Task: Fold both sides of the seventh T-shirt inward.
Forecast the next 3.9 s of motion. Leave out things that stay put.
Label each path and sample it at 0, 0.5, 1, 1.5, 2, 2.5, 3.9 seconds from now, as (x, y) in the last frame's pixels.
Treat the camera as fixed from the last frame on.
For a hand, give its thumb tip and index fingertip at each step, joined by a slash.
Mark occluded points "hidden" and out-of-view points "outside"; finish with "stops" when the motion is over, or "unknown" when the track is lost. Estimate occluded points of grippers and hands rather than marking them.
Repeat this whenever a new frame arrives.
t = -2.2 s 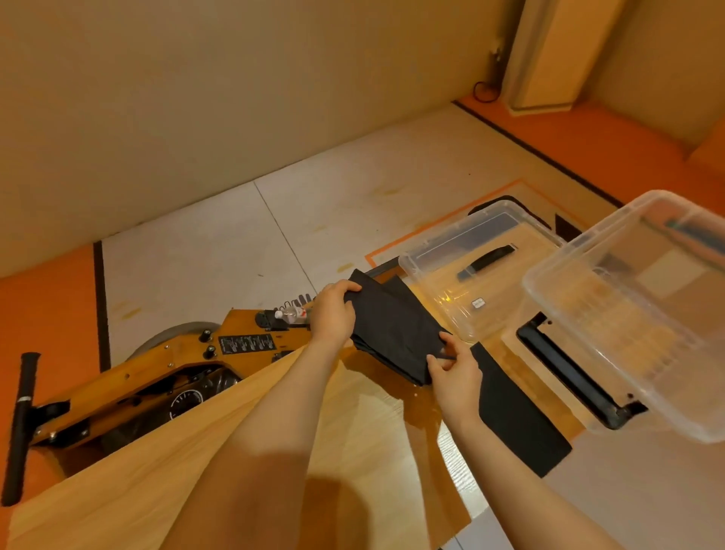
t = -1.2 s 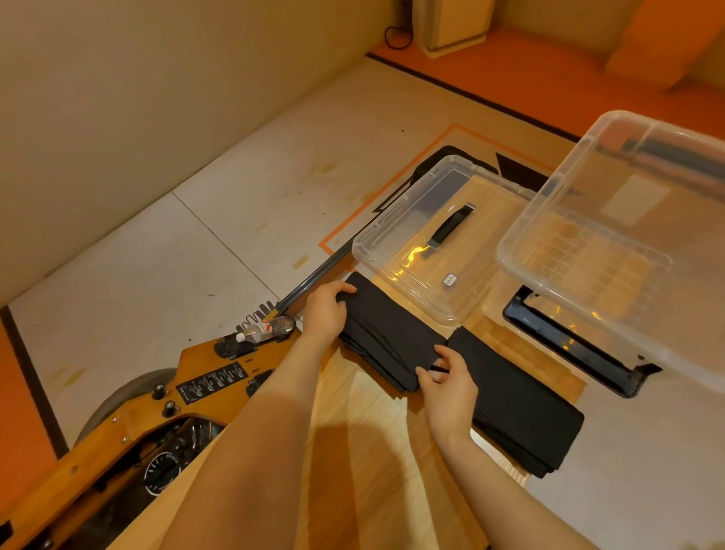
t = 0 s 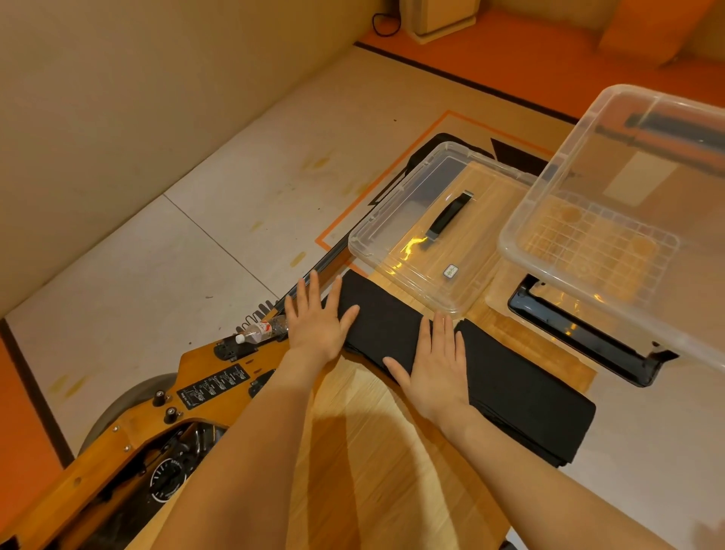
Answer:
folded black T-shirt: (521, 391) (505, 385) (507, 393) (506, 396) (514, 409) (482, 454) (490, 461)
left hand: (354, 303)/(335, 274) (439, 346)/(443, 335) (485, 349)/(476, 313) (487, 355)/(465, 306) (482, 381)/(463, 333) (444, 449)/(407, 442) (440, 481)/(446, 452)
right hand: (388, 352)/(428, 313) (496, 396)/(504, 374) (541, 409)/(580, 388) (540, 410)/(575, 415) (552, 414)/(572, 408) (517, 437)/(523, 419) (542, 446)/(526, 456)

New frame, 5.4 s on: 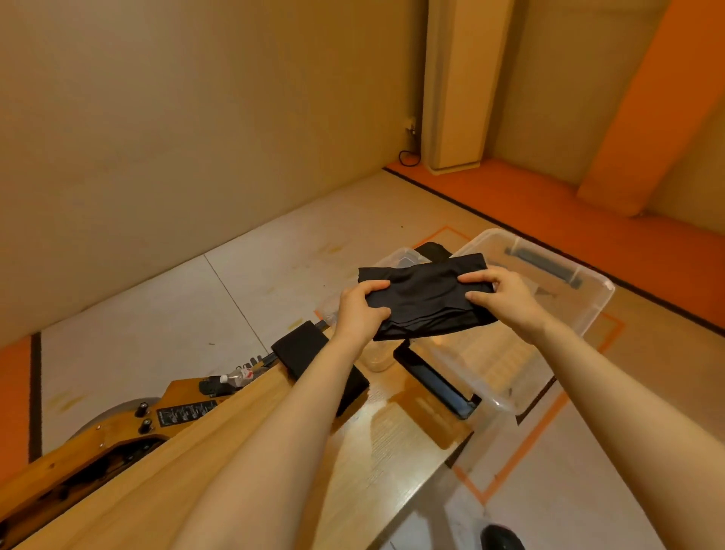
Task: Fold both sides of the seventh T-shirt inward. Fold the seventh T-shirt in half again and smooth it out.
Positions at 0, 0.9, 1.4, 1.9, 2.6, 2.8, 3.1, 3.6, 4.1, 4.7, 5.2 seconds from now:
folded black T-shirt: (427, 297) (473, 314) (463, 325) (457, 331) (461, 331) (458, 336) (461, 332) (460, 325) stops
left hand: (387, 311)/(389, 281) (447, 339)/(438, 318) (440, 348)/(431, 331) (433, 356)/(428, 340) (450, 334)/(432, 322) (455, 352)/(433, 329) (460, 358)/(429, 331) (427, 287)/(409, 277) (324, 320)/(305, 307) (283, 333)/(274, 317) (293, 336)/(295, 321)
right hand: (466, 294)/(457, 280) (497, 298)/(484, 293) (483, 312)/(470, 306) (479, 319)/(463, 311) (463, 325)/(456, 315) (468, 339)/(447, 320) (481, 331)/(459, 306) (447, 277)/(433, 266) (369, 282)/(363, 267) (325, 335)/(327, 320) (327, 358)/(335, 342)

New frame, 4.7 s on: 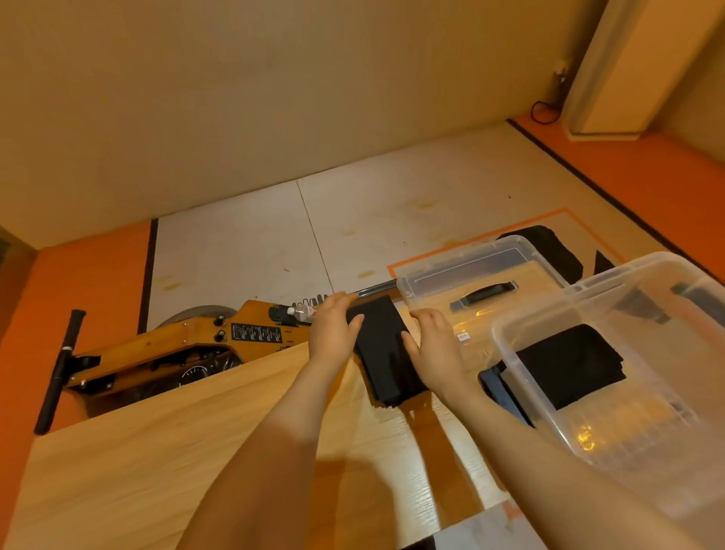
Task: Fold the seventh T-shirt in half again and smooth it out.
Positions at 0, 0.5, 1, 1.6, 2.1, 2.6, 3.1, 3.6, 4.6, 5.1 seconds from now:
folded black T-shirt: (385, 349) (385, 349) (384, 343) (388, 351) (382, 351) (377, 354) (373, 362) (371, 356) (631, 311) (668, 362)
left hand: (359, 311)/(353, 290) (368, 312)/(374, 295) (378, 314)/(391, 300) (387, 313)/(379, 293) (381, 314)/(376, 292) (367, 320)/(356, 302) (357, 326)/(347, 311) (342, 325)/(341, 327) (530, 279)/(532, 251) (574, 344)/(566, 316)
right hand: (405, 329)/(410, 311) (398, 347)/(410, 332) (390, 360)/(413, 352) (399, 365)/(431, 389) (397, 370)/(418, 385) (406, 374)/(437, 391) (406, 375)/(433, 389) (417, 378)/(412, 373) (676, 309)/(669, 290) (691, 357)/(680, 341)

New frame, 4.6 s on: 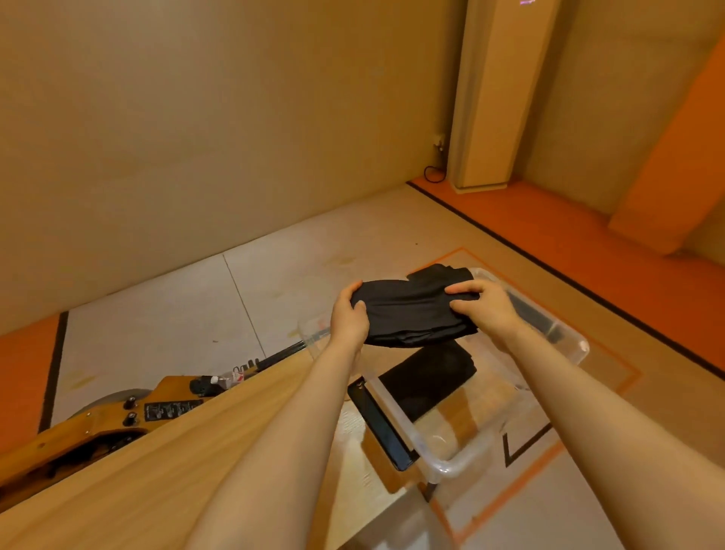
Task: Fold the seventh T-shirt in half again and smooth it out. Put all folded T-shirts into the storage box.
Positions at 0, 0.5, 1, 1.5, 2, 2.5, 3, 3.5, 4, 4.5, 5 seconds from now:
folded black T-shirt: (413, 310) (454, 352) (446, 387) (457, 405) (454, 419) (454, 419) (456, 423) (459, 420) (453, 412) stops
left hand: (357, 300)/(359, 279) (414, 347)/(409, 327) (445, 391)/(412, 375) (461, 417)/(430, 392) (456, 438)/(425, 410) (461, 427)/(424, 405) (460, 439)/(448, 403) (450, 392)/(428, 380) (377, 301)/(369, 296) (337, 293)/(326, 288) (333, 313)/(318, 304)
right hand: (451, 304)/(445, 292) (492, 340)/(482, 329) (485, 365)/(470, 354) (504, 389)/(473, 366) (497, 400)/(468, 377) (477, 389)/(462, 366) (498, 406)/(478, 393) (463, 373)/(456, 363) (421, 271)/(414, 262) (390, 265)/(386, 254) (388, 284)/(386, 268)

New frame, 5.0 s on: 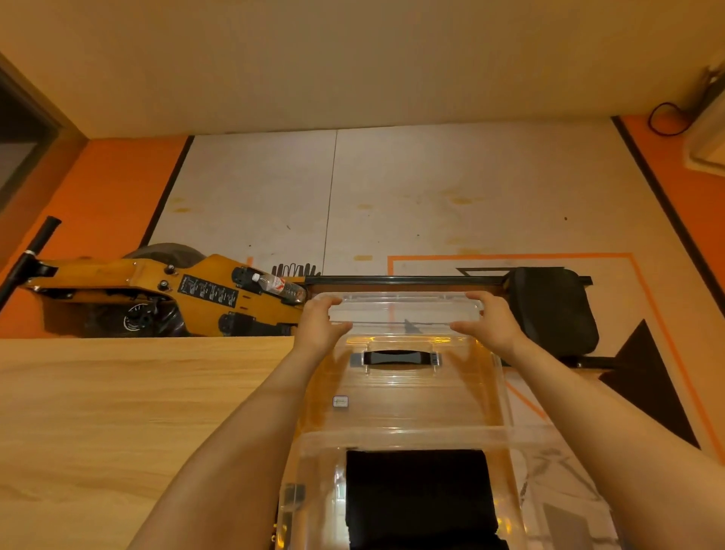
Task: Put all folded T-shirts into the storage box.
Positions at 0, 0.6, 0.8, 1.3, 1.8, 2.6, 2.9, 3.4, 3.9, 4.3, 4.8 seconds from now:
clear plastic lid with black handle: (398, 359) (398, 361) (395, 352) (416, 297) (476, 312) (498, 521) outside outside outside outside outside
left hand: (351, 323)/(341, 298) (353, 368)/(323, 321) (350, 358)/(321, 312) (362, 303)/(324, 249) (397, 326)/(334, 243) outside/(338, 444) outside/(331, 491) outside/(321, 480) outside/(319, 494) outside/(480, 533) outside
right hand: (449, 327)/(464, 294) (453, 370)/(475, 316) (451, 363)/(475, 306) (466, 309)/(530, 250) (561, 329)/(668, 235) outside/(699, 440) outside/(667, 483) outside/(655, 509) outside/(653, 523) outside/(717, 548) outside

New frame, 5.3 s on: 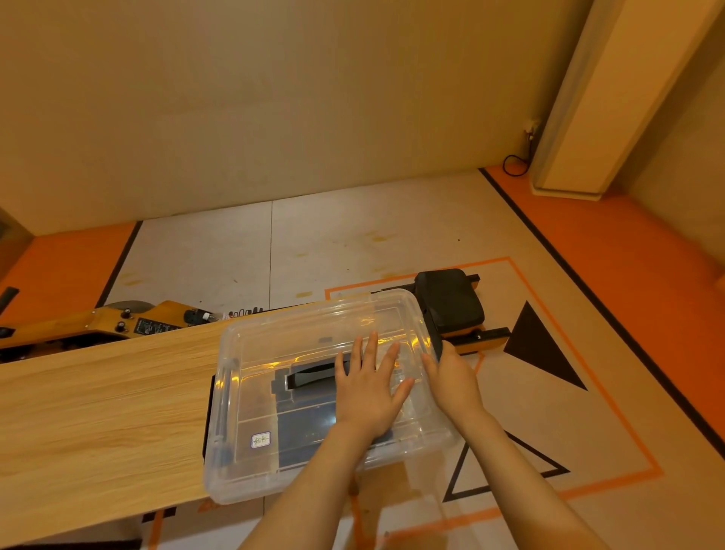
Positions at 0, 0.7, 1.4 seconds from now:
left hand: (410, 376)/(394, 337) (266, 371)/(254, 354) (228, 393)/(185, 377)
right hand: (423, 353)/(432, 349) (291, 366)/(297, 331) (231, 408)/(244, 368)

